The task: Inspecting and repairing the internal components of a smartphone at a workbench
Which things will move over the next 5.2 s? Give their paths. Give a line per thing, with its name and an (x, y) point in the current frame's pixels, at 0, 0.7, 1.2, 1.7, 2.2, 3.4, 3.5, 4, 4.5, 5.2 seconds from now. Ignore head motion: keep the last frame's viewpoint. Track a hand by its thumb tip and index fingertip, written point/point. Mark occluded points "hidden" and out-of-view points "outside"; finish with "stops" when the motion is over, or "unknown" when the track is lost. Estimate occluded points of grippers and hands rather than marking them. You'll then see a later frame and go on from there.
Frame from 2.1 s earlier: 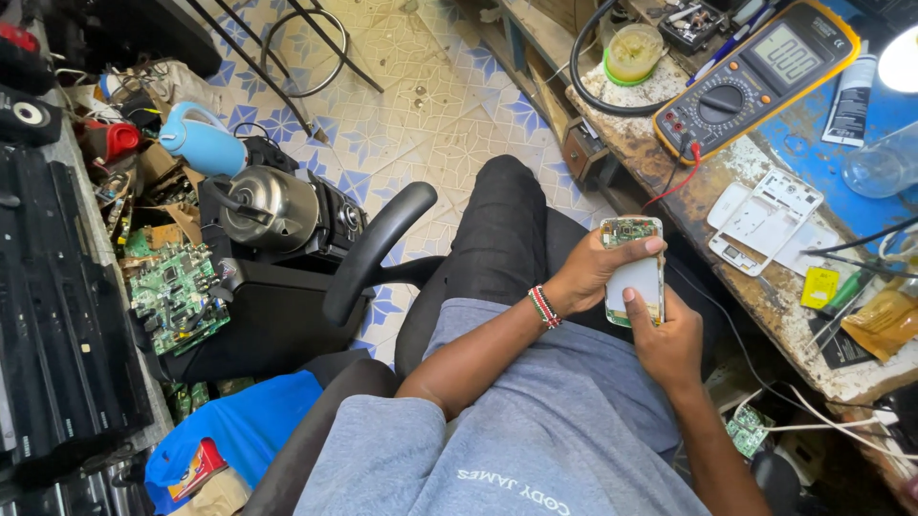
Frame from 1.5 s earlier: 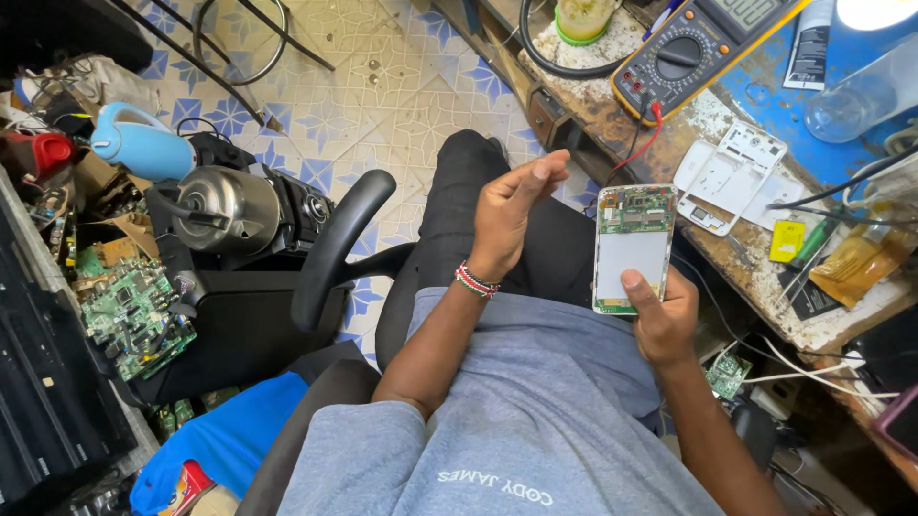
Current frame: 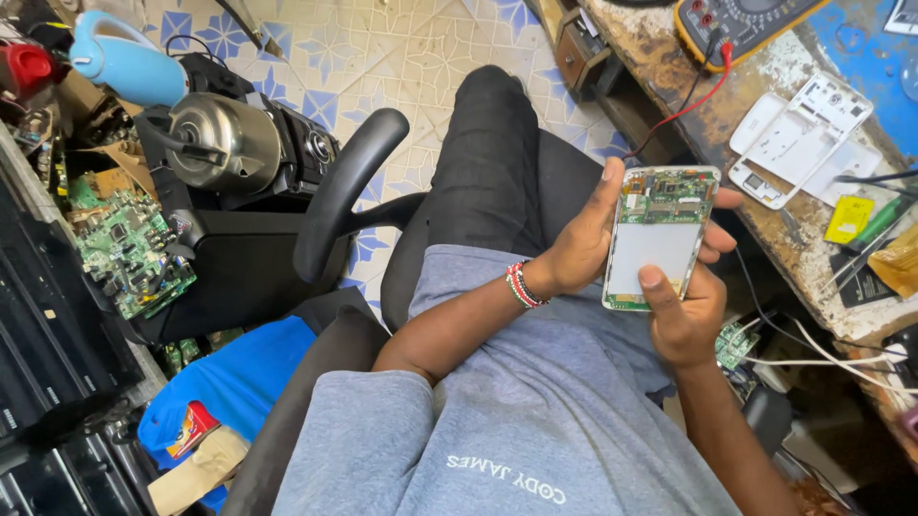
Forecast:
left hand: (612, 161)/(728, 198) (614, 149)/(627, 116) (606, 134)/(631, 129) (616, 149)/(629, 122) (618, 147)/(630, 128) (620, 152)/(624, 142) (614, 147)/(621, 141) (615, 154)/(624, 145) (623, 153)/(644, 148) (624, 154)/(646, 175)
right hand: (650, 269)/(641, 264) (655, 264)/(649, 239) (659, 255)/(655, 230) (656, 255)/(651, 232) (656, 254)/(650, 229) (650, 252)/(646, 226) (649, 252)/(645, 228) (647, 253)/(642, 226) (644, 253)/(638, 228) (644, 251)/(640, 261)

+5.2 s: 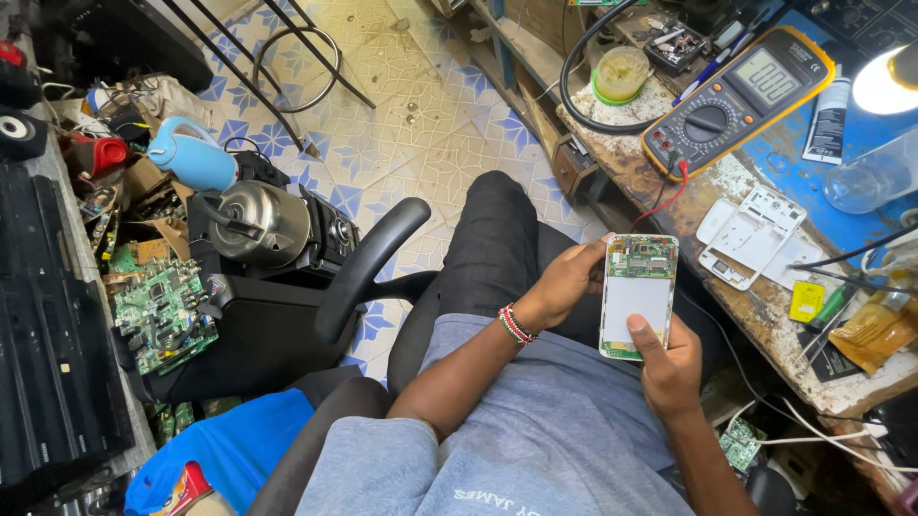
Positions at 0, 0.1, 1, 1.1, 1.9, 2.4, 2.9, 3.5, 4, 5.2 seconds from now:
left hand: (612, 238)/(631, 256) (613, 239)/(632, 256) (610, 234)/(648, 255) (603, 224)/(680, 265) (582, 235)/(681, 285) (590, 231)/(685, 290) (595, 238)/(657, 272) (609, 246)/(685, 287) (615, 253)/(680, 286) (628, 271)/(646, 269)
right hand: (632, 313)/(629, 322) (633, 312)/(629, 322) (631, 310)/(629, 329) (630, 306)/(629, 326) (616, 325)/(617, 327) (624, 329)/(627, 299) (628, 334)/(626, 313) (646, 337)/(623, 315) (657, 337)/(637, 362) (641, 335)/(637, 318)

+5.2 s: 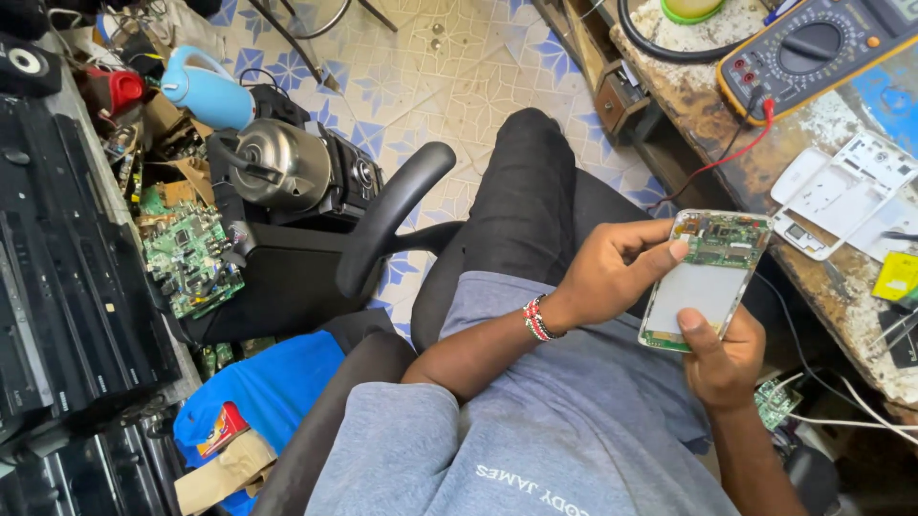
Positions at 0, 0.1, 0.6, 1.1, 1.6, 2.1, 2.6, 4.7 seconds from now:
left hand: (686, 247)/(708, 243) (684, 247)/(708, 236) (684, 246)/(710, 230) (688, 243)/(712, 229) (687, 241)/(710, 228) (686, 242)/(713, 233) (601, 173)/(617, 166) unknown

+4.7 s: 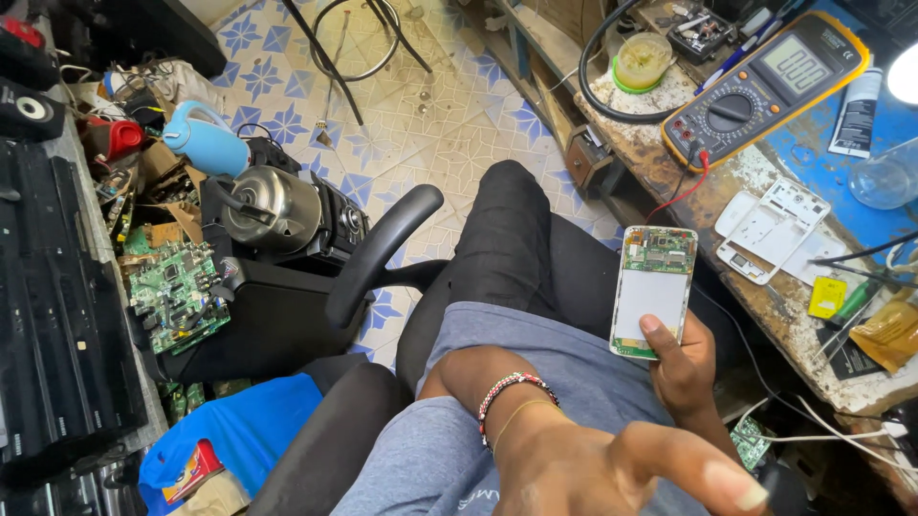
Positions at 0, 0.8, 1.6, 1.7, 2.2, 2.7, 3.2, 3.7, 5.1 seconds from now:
right hand: (648, 319)/(640, 313) (650, 315)/(646, 288) stops

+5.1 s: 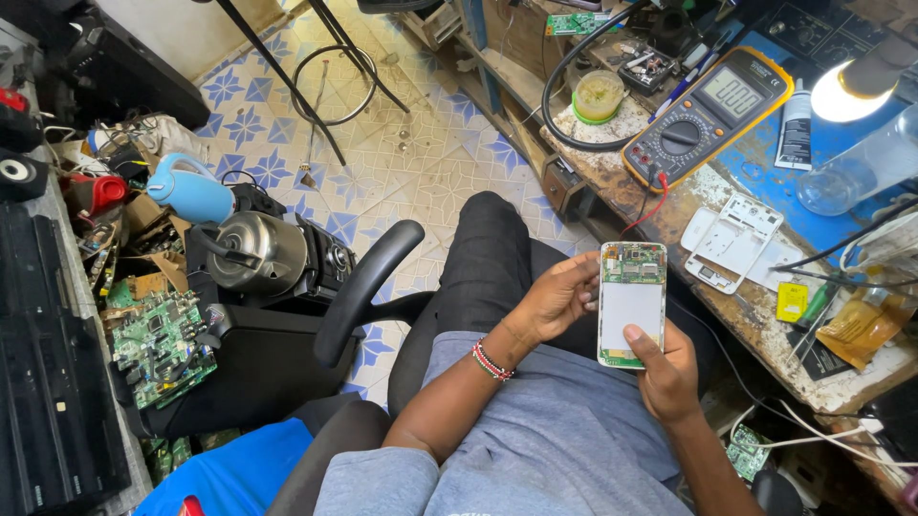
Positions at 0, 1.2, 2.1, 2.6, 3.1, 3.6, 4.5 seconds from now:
left hand: (600, 262)/(609, 262) (599, 271)/(618, 287) (604, 281)/(626, 272) (605, 278)/(624, 266) (604, 280)/(624, 268) (604, 277)/(623, 269) (601, 277)/(619, 289)
right hand: (630, 329)/(622, 304) (628, 335)/(631, 344) (630, 335)/(631, 344) (627, 333)/(630, 345) (625, 335)/(626, 348) (623, 336)/(625, 341) (627, 339)/(620, 323)

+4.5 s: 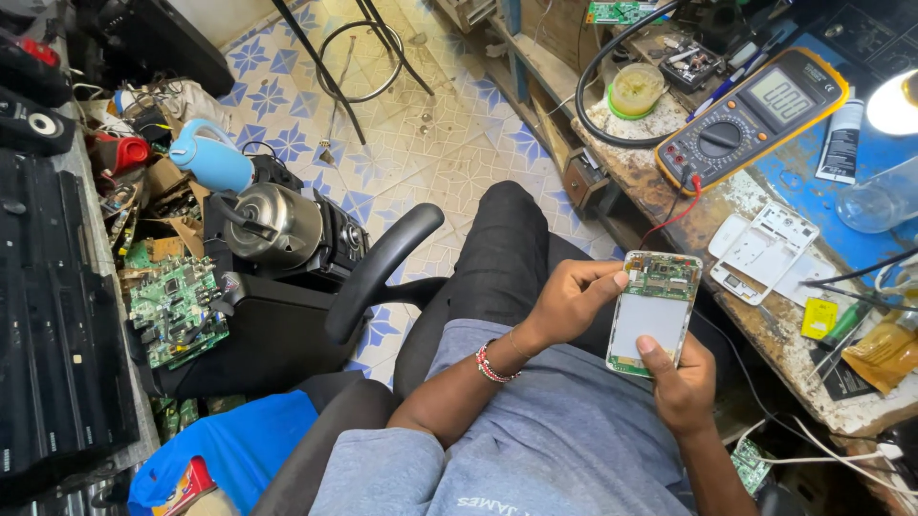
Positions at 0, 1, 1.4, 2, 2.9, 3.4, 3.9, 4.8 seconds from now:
left hand: (627, 275)/(643, 288) (626, 274)/(641, 290) (627, 275)/(645, 287) (629, 276)/(648, 277) (617, 267)/(610, 300) (621, 271)/(637, 293) (622, 271)/(612, 300) (622, 272)/(642, 276)
right hand: (645, 340)/(638, 323) (644, 340)/(635, 326) (644, 340)/(634, 326) (644, 339)/(635, 322) (643, 339)/(634, 322) (643, 339)/(634, 323) (643, 339)/(634, 323) (640, 332)/(637, 346)

